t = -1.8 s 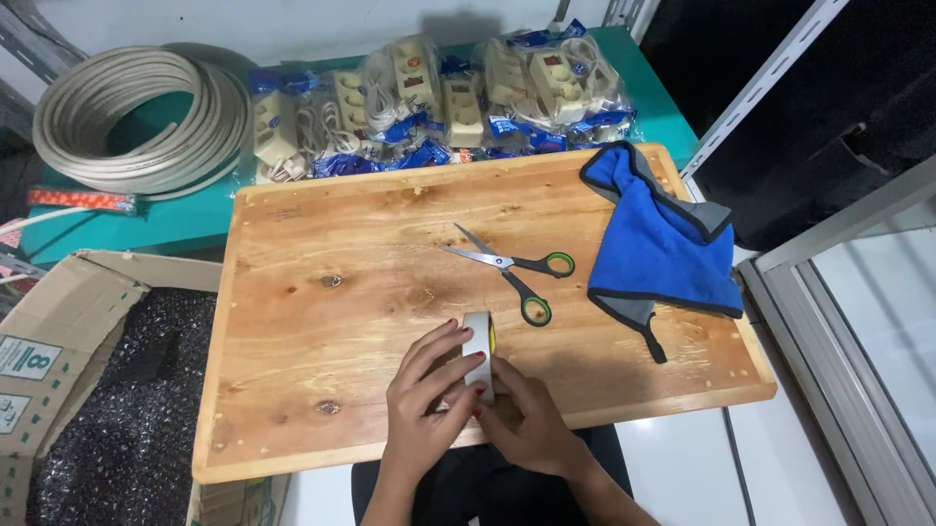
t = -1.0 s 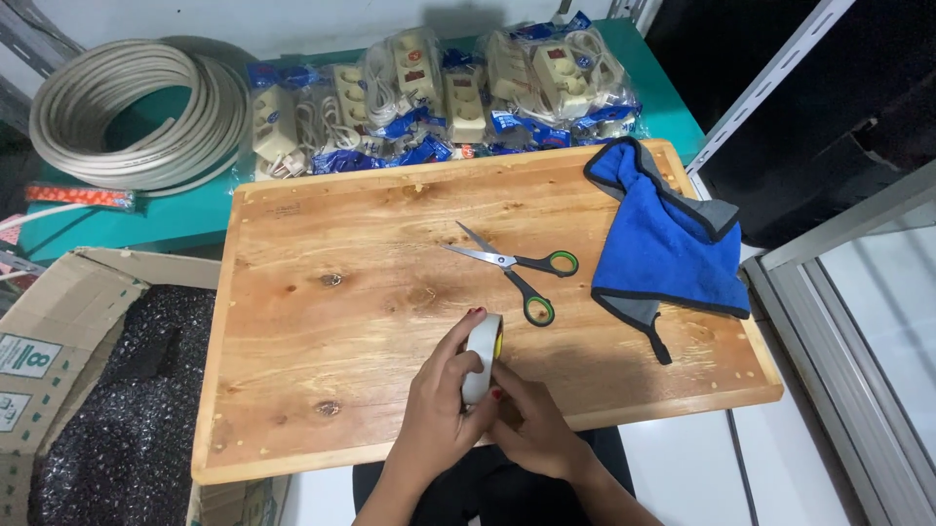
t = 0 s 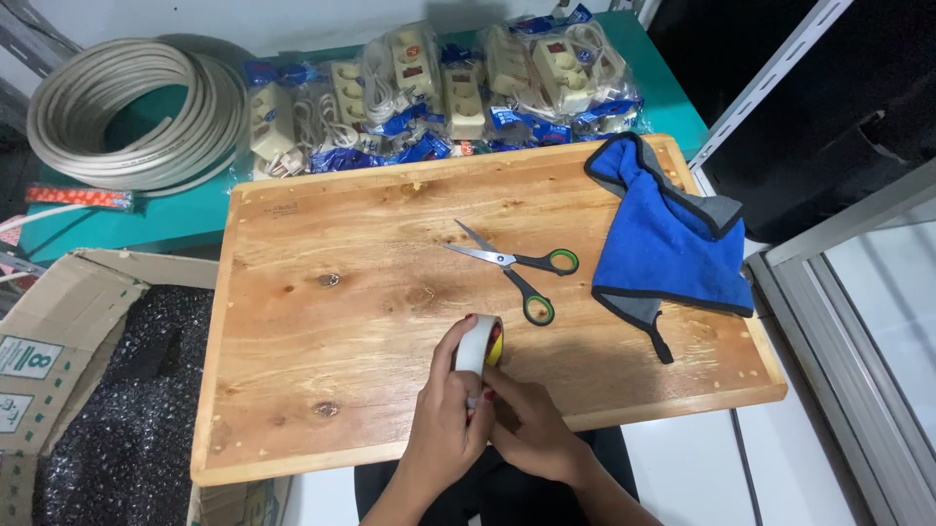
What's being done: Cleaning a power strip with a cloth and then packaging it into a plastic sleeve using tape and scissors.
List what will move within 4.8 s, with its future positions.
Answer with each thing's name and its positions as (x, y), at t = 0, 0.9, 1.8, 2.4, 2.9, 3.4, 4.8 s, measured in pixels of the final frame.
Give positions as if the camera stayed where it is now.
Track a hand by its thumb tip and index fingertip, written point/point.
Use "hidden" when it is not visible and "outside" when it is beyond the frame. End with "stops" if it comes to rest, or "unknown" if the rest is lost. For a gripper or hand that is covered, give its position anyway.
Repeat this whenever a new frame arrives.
roll of clear tape: (480, 354) (481, 361) (484, 354) (483, 356) (492, 384) (482, 328) (453, 362)
left hand: (484, 388)/(474, 386) (463, 384)/(478, 368) (478, 363)/(480, 351) (473, 374)/(467, 375) (485, 358)/(485, 364) (488, 353)/(488, 354) (433, 303)/(441, 275)
right hand: (474, 406)/(457, 381) (468, 415)/(488, 421) (476, 406)/(474, 394) (474, 408)/(471, 399) (481, 399)/(490, 406) (494, 357)/(498, 380) (452, 358)/(485, 274)

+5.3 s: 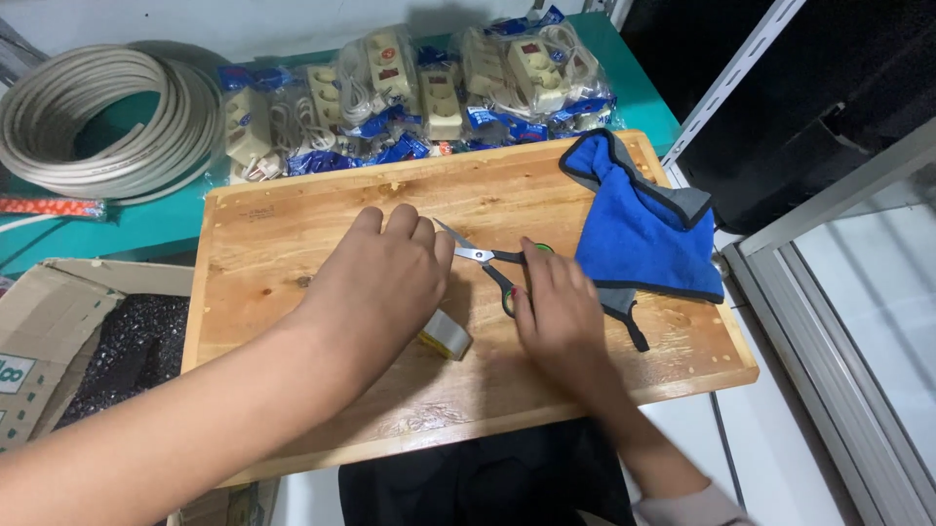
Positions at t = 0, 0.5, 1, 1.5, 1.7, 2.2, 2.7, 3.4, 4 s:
roll of clear tape: (443, 335) (422, 331) (425, 301) (426, 320) (417, 338) (413, 325) (438, 285) (441, 283) (429, 292)
black and green scissors: (488, 259) (492, 261) (532, 242) (484, 307) (473, 309) (475, 308) (493, 290) (491, 304) (498, 312)
left hand: (413, 275)/(426, 249) (400, 278)/(422, 245) (397, 265)/(419, 239) (399, 286)/(423, 252) (392, 290)/(422, 254) (375, 262)/(417, 228) (387, 222)/(435, 186) (412, 230)/(466, 192) (396, 205)/(445, 186)
right hand: (519, 288)/(525, 242) (546, 276)/(530, 262) (566, 298)/(565, 249) (549, 351)/(538, 322) (536, 342)/(531, 324) (546, 330)/(534, 320) (531, 338)/(519, 277) (522, 345)/(513, 291) (539, 362)/(510, 278)

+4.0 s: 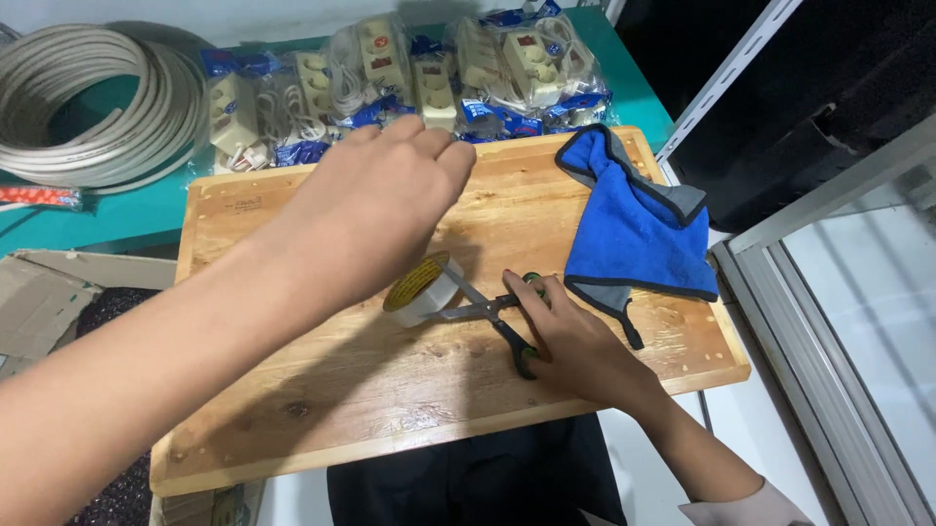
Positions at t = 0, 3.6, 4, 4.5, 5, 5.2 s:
roll of clear tape: (423, 289) (503, 234) (507, 236) (444, 296) (381, 286) (401, 272)
black and green scissors: (493, 310) (485, 344) stops
right hand: (534, 360)/(505, 275) (512, 99)/(507, 103) (545, 275)/(537, 252) (494, 290)/(468, 245) (448, 286)/(422, 264) (436, 270)/(424, 232)

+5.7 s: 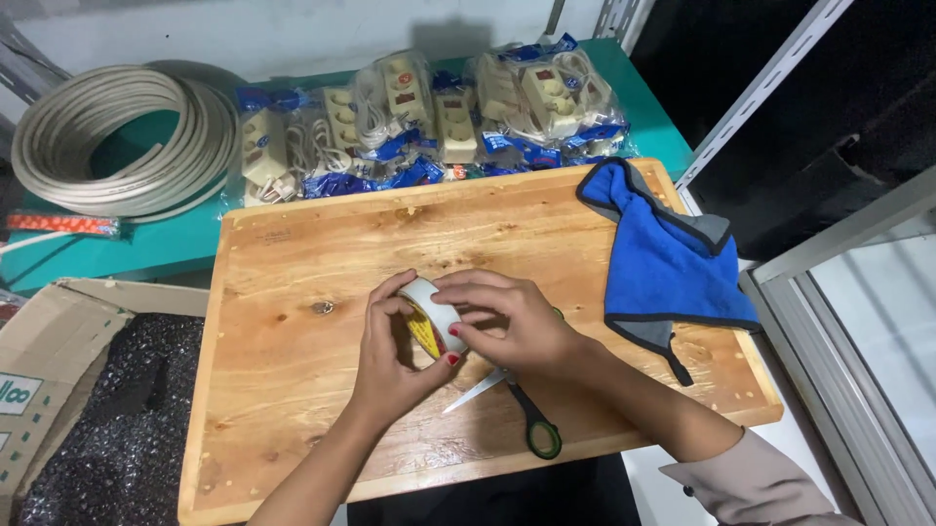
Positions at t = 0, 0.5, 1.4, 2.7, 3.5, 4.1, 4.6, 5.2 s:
roll of clear tape: (433, 320) (437, 321) (425, 320) (431, 344) (422, 344) (420, 349) (425, 350) (427, 355)
black and green scissors: (507, 376) (507, 376) (507, 376) (507, 376) (512, 370) (567, 374) (527, 321) (495, 332)
left hand: (465, 354)/(414, 314) (467, 352)/(426, 303) (430, 336)/(436, 289) (461, 356)/(457, 298) (441, 359)/(412, 280) (441, 359)/(415, 285) (460, 388)/(436, 307) (469, 393)/(443, 310)
right hand: (453, 327)/(435, 298) (459, 310)/(454, 306) (451, 310)/(450, 308) (433, 295)/(458, 280) (553, 430)/(528, 346) (637, 373)/(594, 363) (598, 351)/(547, 309) (568, 335)/(517, 310)

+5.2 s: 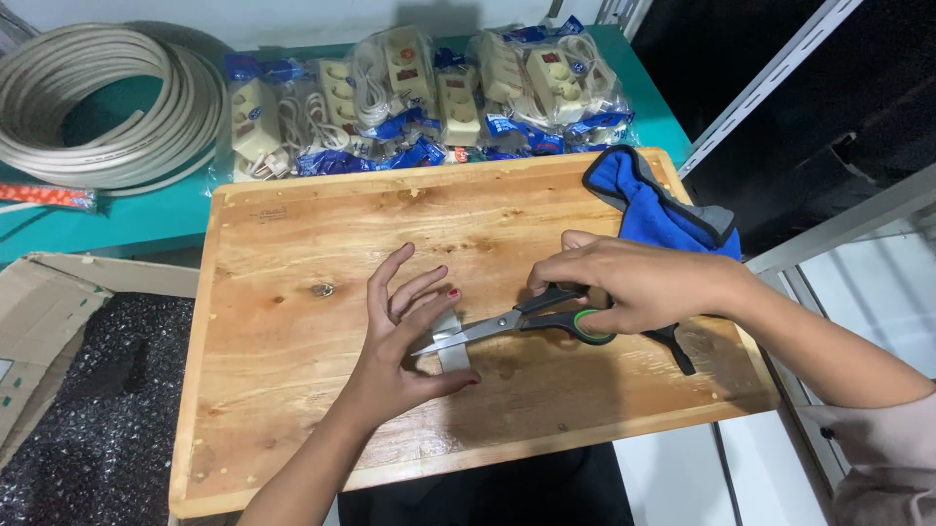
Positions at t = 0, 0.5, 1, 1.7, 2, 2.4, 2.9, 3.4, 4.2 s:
roll of clear tape: (446, 342) (443, 341) (441, 352) (440, 344) (456, 361) (547, 299) (561, 212) stops
black and green scissors: (518, 320) (556, 281) (545, 287) (567, 228) stops
left hand: (485, 381)/(461, 296) (480, 371)/(439, 273) (421, 313)/(381, 243) (406, 295)/(358, 238) (438, 300)/(393, 239) (397, 327)/(426, 264) (441, 316)/(452, 284) (474, 321)/(494, 295) outside
right hand: (587, 324)/(535, 298) (609, 315)/(575, 254) (584, 327)/(575, 276) (565, 259)/(588, 259) (429, 426)/(437, 301) (540, 282)/(552, 226) (536, 244)/(523, 208) (483, 319)/(469, 289) outside

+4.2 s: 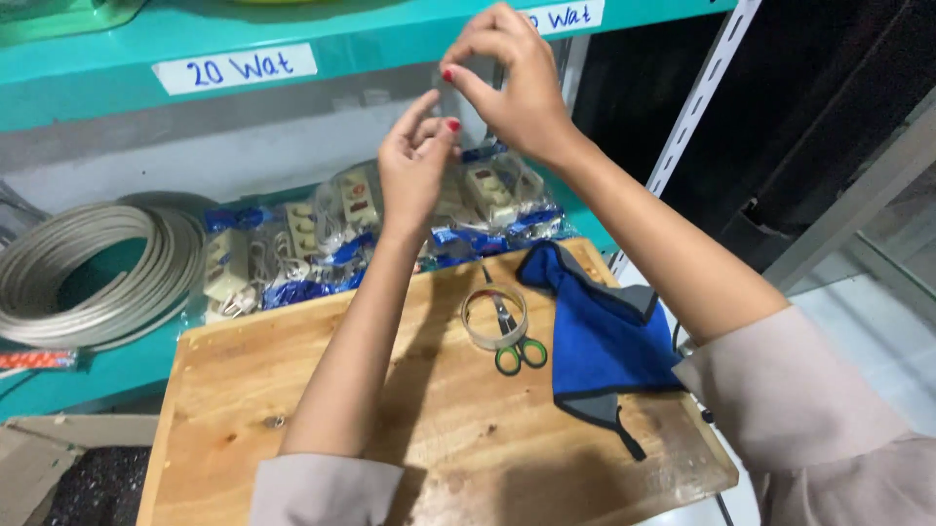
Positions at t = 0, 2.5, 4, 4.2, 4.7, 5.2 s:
roll of clear tape: (494, 317) (494, 317) (579, 263) (510, 245) (481, 225) (530, 241)
black and green scissors: (505, 321) (505, 321) (505, 321) (505, 321) (566, 286) (587, 282)
blue and grey cloth: (605, 339) (605, 339) (671, 458) (639, 451) (564, 447) (564, 447)
left hand: (452, 126)/(443, 94) (523, 301)/(480, 248) (585, 286)/(578, 283) (530, 262)/(528, 263) (506, 251)/(495, 250) (547, 270)/(538, 266)

